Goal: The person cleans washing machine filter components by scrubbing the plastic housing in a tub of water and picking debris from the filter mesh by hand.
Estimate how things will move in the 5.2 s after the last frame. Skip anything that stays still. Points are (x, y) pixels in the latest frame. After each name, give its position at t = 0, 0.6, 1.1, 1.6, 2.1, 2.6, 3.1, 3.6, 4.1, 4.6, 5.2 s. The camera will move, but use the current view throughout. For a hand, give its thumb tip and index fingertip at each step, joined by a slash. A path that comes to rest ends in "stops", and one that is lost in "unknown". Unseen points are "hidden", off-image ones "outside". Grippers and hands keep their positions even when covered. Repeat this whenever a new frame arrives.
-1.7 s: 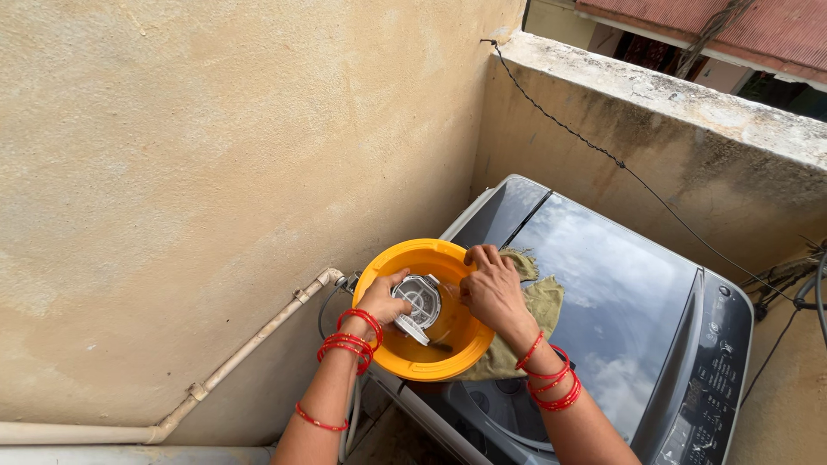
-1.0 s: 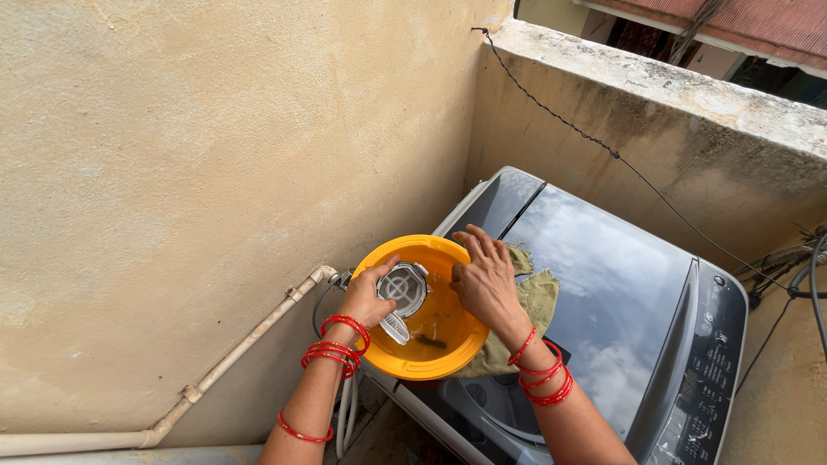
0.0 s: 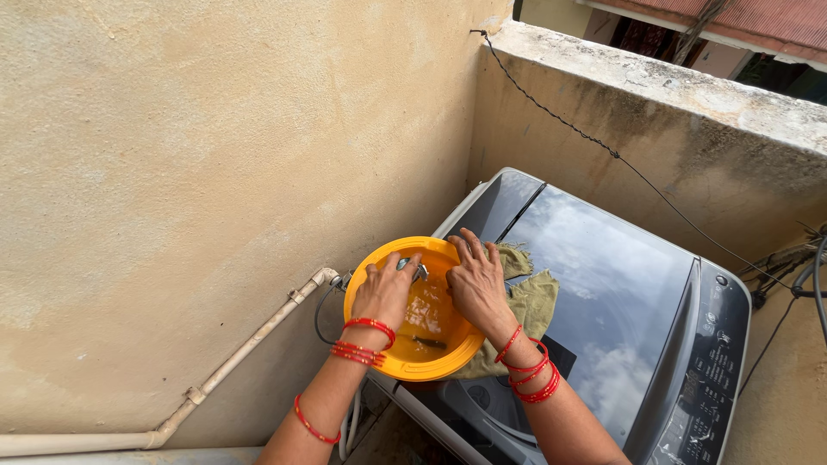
round teal lint filter with grey hinged lid: (412, 270) (414, 291) (397, 260) (402, 263) (396, 269) (400, 269) (401, 270) (403, 271) (404, 272) (409, 278) (408, 278)
left hand: (387, 288)/(415, 253) (395, 303)/(421, 269) (378, 288)/(417, 250) (391, 289)/(392, 254) (402, 279)/(361, 238) (407, 277)/(377, 237) (396, 280)/(375, 241) (402, 280)/(380, 247) (407, 280)/(383, 247) (405, 283)/(388, 249) (405, 287)/(388, 253)
right hand: (455, 287)/(455, 283) (453, 290)/(453, 284) (456, 266)/(463, 264) (422, 276)/(432, 275) (419, 266)/(426, 264) (418, 252)/(427, 251) (415, 251)/(422, 249) (426, 257)/(433, 256) (417, 256)/(426, 255) stops

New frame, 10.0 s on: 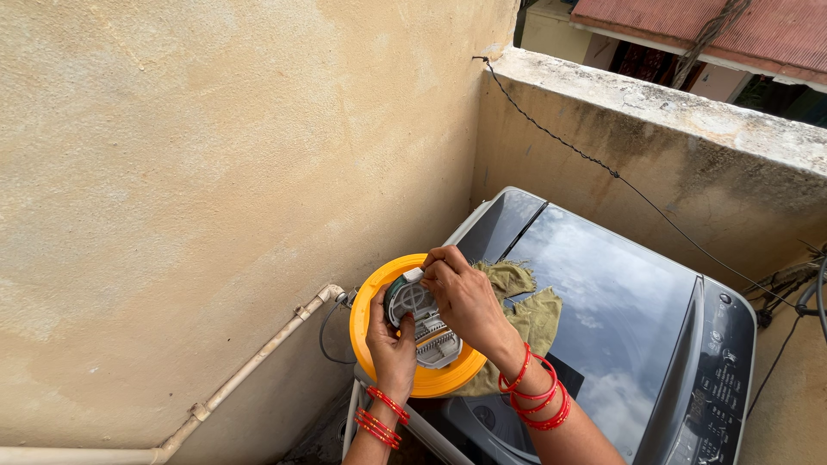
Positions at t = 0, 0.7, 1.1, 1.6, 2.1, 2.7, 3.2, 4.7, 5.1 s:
left hand: (413, 316)/(392, 281) (412, 318)/(390, 283) (411, 316)/(391, 283) (411, 314)/(393, 281) (412, 315)/(391, 282) (413, 315)/(396, 281) (411, 316)/(392, 282) (386, 305)/(396, 276) (399, 304)/(387, 302)
right hand: (431, 285)/(430, 279) (429, 283)/(430, 273) (432, 282)/(434, 278) (432, 280)/(434, 274) (435, 278)/(438, 276) (430, 279)/(435, 275) (433, 281)/(437, 279) (464, 302)/(462, 298) (464, 279)/(471, 277)

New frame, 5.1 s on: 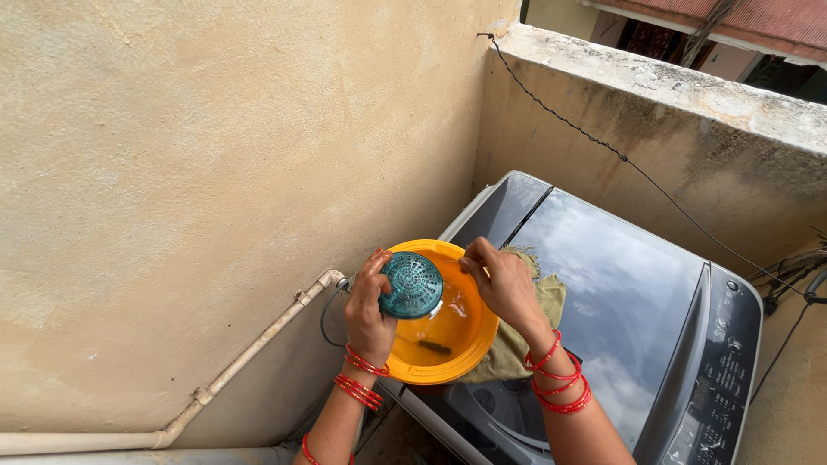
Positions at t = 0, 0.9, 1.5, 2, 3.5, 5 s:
round teal lint filter with grey hinged lid: (410, 285) (415, 278) (401, 278) (394, 274) (394, 276) (387, 278)
left hand: (399, 288)/(387, 286) (364, 280)/(377, 276) (374, 273)/(382, 261) (372, 272)/(371, 259) (373, 275)/(372, 262) (367, 277)/(366, 262)
right hand: (465, 262)/(472, 260) (446, 253)/(443, 259) (454, 290)/(464, 294) (433, 296)/(441, 294) (441, 295)/(447, 293) (430, 296)/(437, 296)

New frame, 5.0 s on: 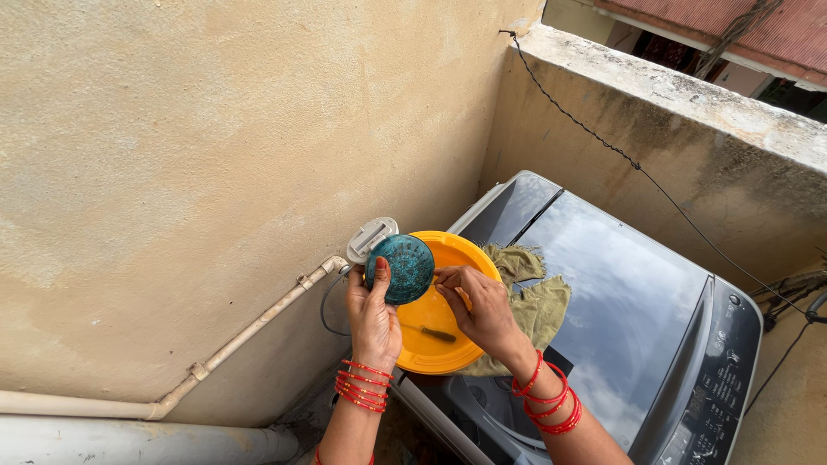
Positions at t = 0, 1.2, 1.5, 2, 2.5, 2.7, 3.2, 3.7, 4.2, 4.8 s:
round teal lint filter with grey hinged lid: (399, 267) (394, 264) (388, 264) (393, 265) (390, 265) (386, 266) (383, 268) (401, 267) (384, 267) (376, 270)
left hand: (380, 264)/(379, 250) (369, 263)/(371, 254) (369, 268)/(365, 261) (383, 276)/(365, 261) (380, 276)/(363, 260) (373, 276)/(357, 259) (369, 274)/(358, 261) (378, 266)/(377, 252) (357, 266)/(359, 255) (350, 270)/(351, 257)
right hand: (442, 288)/(449, 288) (463, 275)/(469, 276) (448, 278)/(444, 269) (429, 280)/(429, 272) (436, 279)/(439, 273) (450, 274)/(452, 270) (462, 287)/(456, 289) (428, 272)/(431, 270) (458, 293)/(441, 262) (442, 282)/(454, 252)

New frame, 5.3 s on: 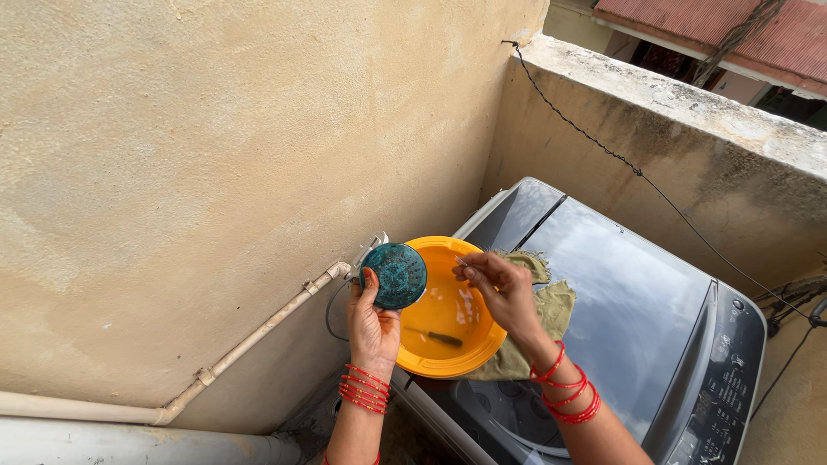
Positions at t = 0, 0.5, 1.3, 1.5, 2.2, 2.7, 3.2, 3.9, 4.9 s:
left hand: (367, 275)/(368, 265) (372, 277)/(368, 269) (386, 270)/(378, 246) (386, 270)/(383, 250) (378, 271)/(377, 258) (387, 273)/(380, 251) stops
right hand: (467, 270)/(461, 260) (445, 295)/(441, 292) (444, 300)/(431, 281) (451, 292)/(433, 279) (452, 287)/(450, 280) (448, 289)/(440, 280) (452, 286)/(447, 280) (452, 291)/(445, 282) (450, 294)/(442, 279)

